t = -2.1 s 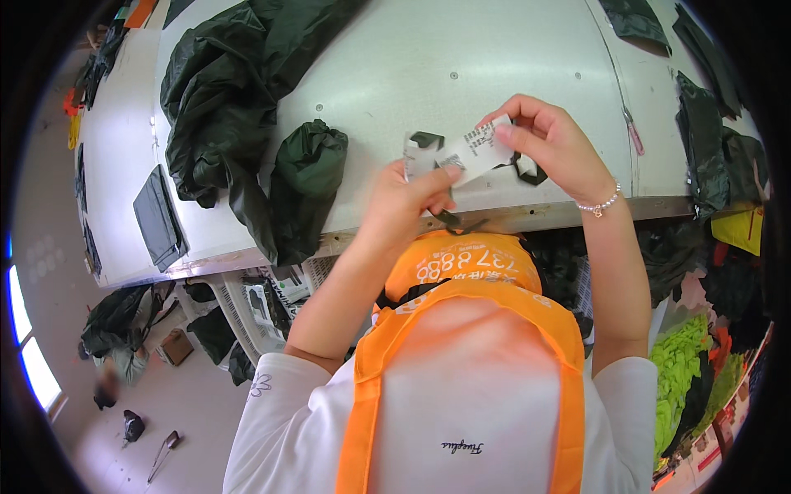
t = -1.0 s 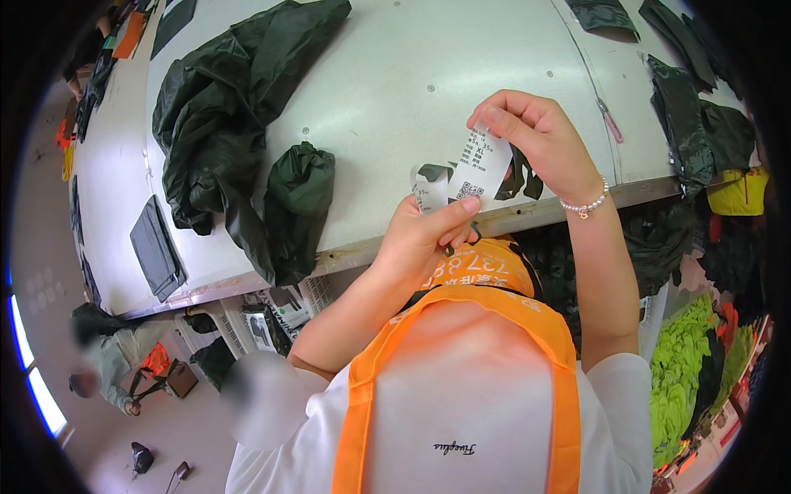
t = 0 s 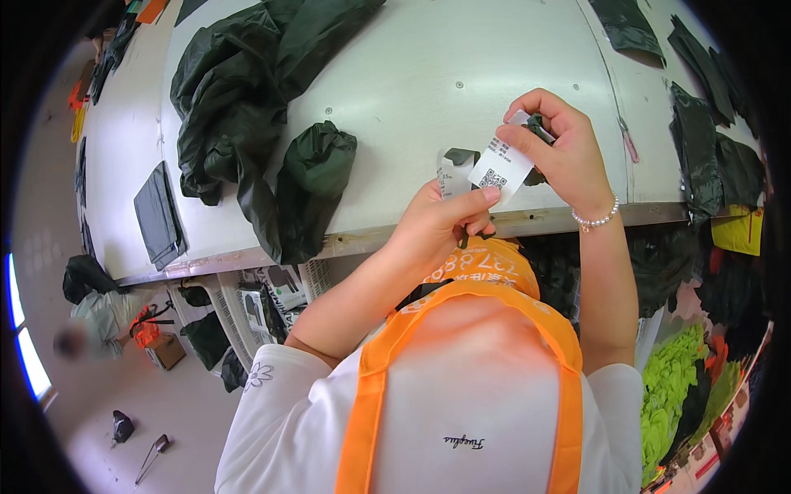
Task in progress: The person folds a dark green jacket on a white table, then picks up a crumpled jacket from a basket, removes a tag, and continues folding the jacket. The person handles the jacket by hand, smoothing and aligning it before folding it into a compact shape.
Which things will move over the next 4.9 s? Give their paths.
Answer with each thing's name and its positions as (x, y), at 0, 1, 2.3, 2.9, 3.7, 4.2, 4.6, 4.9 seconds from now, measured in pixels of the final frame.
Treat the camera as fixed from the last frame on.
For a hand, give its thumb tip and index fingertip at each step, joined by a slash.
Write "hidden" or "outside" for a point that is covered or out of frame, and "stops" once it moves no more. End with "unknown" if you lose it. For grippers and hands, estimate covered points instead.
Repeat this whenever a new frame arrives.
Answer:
white QR tag with green fabric strip: (503, 164) (502, 189) (494, 166) (496, 171) (496, 218) (432, 295) hidden hidden
white QR tag with green fabric strip: (454, 174) (449, 183) (436, 170) (472, 174) (484, 223) (425, 296) hidden hidden
left hand: (494, 188)/(484, 196) (389, 136)/(491, 166) (384, 125)/(472, 137) (498, 198)/(519, 185) (480, 195)/(482, 209) (423, 277)/(422, 272) (423, 269)/(417, 269) (415, 277)/(412, 275)
right hand: (501, 133)/(508, 127) (493, 157)/(508, 145) (483, 215)/(492, 132) (483, 208)/(486, 122) (493, 222)/(496, 184) (447, 300)/(427, 286) (437, 277)/(436, 270) (420, 283)/(408, 279)

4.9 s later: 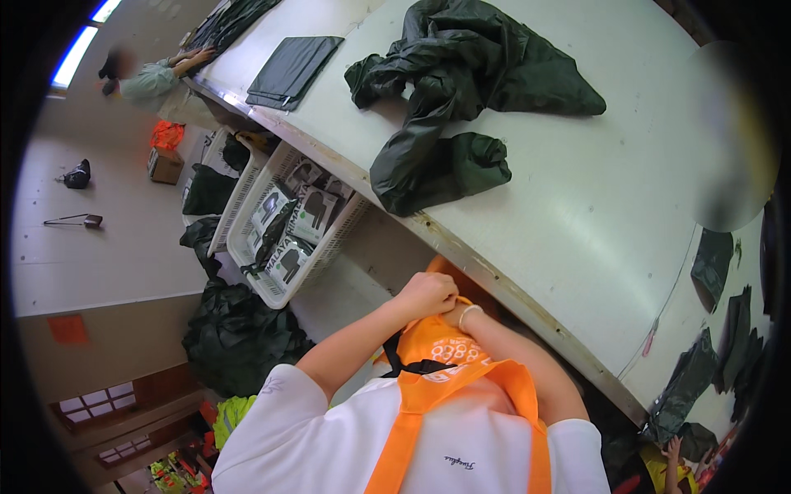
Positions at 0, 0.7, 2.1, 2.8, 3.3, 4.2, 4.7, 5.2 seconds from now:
dark green jacket: (457, 86) (457, 86) (517, 154) (496, 194) (496, 158) (463, 156) (416, 216) (394, 330)
left hand: (453, 300)/(451, 296) (442, 295)/(441, 290) (458, 328)/(464, 320) (328, 173)/(336, 146) (352, 124)/(353, 119) (451, 91)/(455, 80) (340, 128)/(349, 101) (330, 365)/(350, 361)
right hand: (438, 309)/(430, 298) (436, 333)/(447, 325) (456, 163)/(459, 159) (577, 295)/(561, 298) (463, 260)/(478, 255) (475, 312)/(505, 270) (429, 298)/(432, 271) (437, 466)/(444, 462)

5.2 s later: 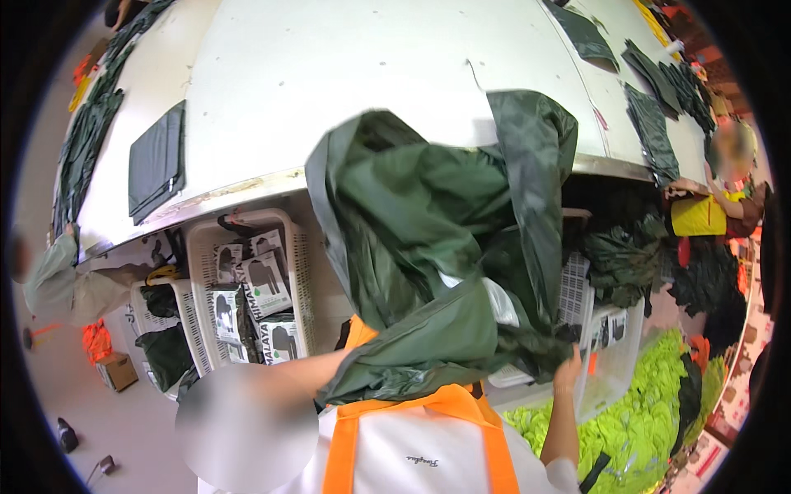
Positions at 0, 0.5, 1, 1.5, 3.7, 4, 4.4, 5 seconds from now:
dark green jacket: (439, 253) (476, 401) (364, 312) (418, 37) (429, 55) (426, 56) (435, 37) (408, 51)
pink thread snips: (601, 119) (601, 119) (601, 119) hidden (495, 23) (495, 24) (574, 83) (575, 77)
left hand: (427, 330)/(439, 306) (365, 356)/(355, 336) (141, 315)/(147, 299) outside (473, 33)/(474, 39) (474, 35)/(478, 39) (408, 30)/(409, 35) (385, 28)/(395, 34)
right hand: (567, 345)/(567, 337) (691, 419)/(707, 407) unknown

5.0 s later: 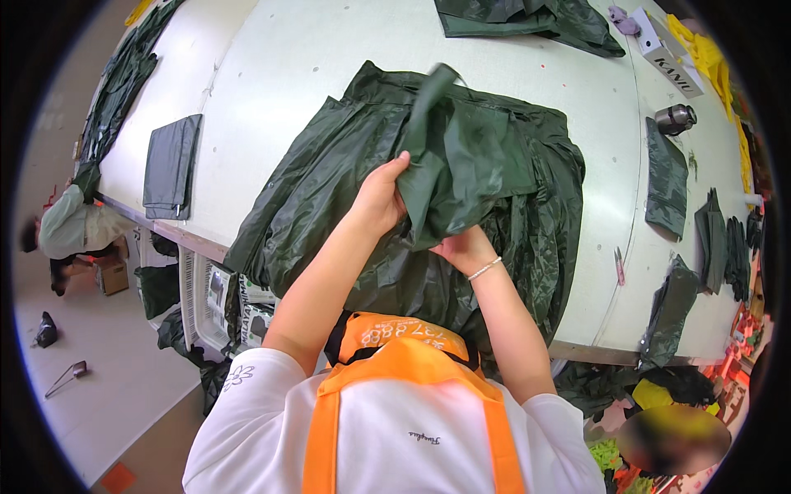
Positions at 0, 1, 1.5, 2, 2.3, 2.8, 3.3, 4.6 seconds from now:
dark green jacket: (420, 210) (399, 214) (414, 212) (415, 207) (416, 208) (412, 208) (414, 201) (429, 201)
left hand: (410, 157)/(425, 159) (428, 191)/(451, 203) (387, 162)/(372, 136) (442, 216)/(440, 204) (448, 232)/(448, 215) (369, 144)/(356, 136) (351, 147)/(339, 143) (431, 210)/(436, 198)
right hand: (456, 199)/(432, 202) (431, 216)/(428, 225) (494, 238)/(512, 216) (540, 184)/(543, 185) (567, 159)/(570, 168) (418, 249)/(424, 211) (543, 199)/(546, 195) (454, 193)/(462, 178)

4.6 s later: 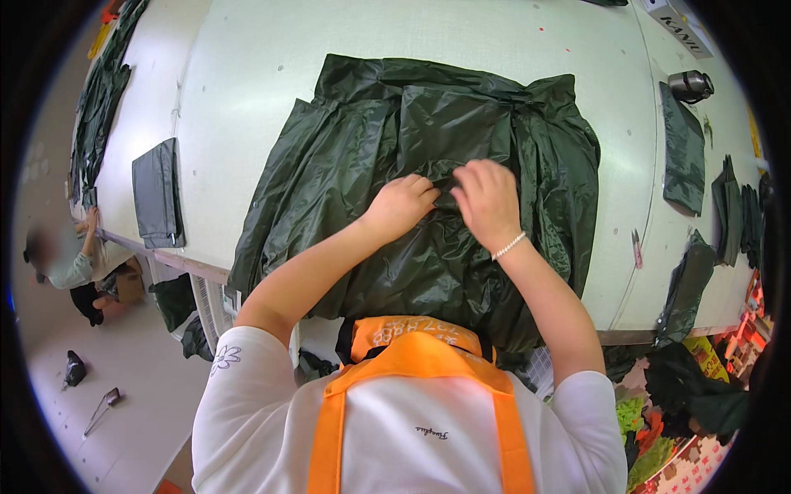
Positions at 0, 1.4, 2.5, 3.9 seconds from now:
dark green jacket: (426, 204) (427, 207) (439, 189) (453, 190)
left hand: (431, 208)/(436, 193) (444, 145)/(447, 129) (423, 77)/(436, 65) (536, 103)/(519, 102)
right hand: (454, 189)/(462, 171) (455, 124)/(460, 121) (467, 102)/(473, 96) (538, 104)/(541, 100)

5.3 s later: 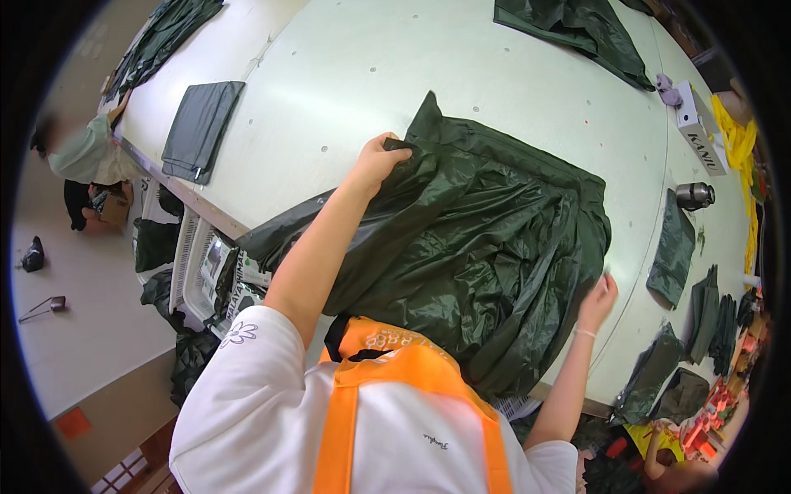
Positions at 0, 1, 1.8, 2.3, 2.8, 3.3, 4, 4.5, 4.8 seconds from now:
dark green jacket: (457, 247) (424, 266) (423, 263) (426, 262) (426, 261) (429, 261) (495, 245) stops
pink thread snips: (607, 277) (443, 154) (434, 142) (437, 144) (447, 150) (466, 153) (605, 225) (580, 240) (627, 311)
left hand: (409, 150)/(404, 147) (416, 160)/(422, 156) (413, 147)/(420, 145) (412, 149)/(419, 148) (418, 153)/(417, 146) (420, 153)/(419, 149) (548, 220)/(547, 209) (562, 190)/(560, 199) (551, 217)/(532, 210)
right hand: (599, 280)/(604, 276) (431, 156)/(438, 147) (440, 151)/(445, 133) (441, 151)/(445, 136) (442, 153)/(450, 142) (458, 158)/(470, 148) (592, 217)/(594, 218) (578, 244)/(588, 231) (626, 305)/(634, 307)

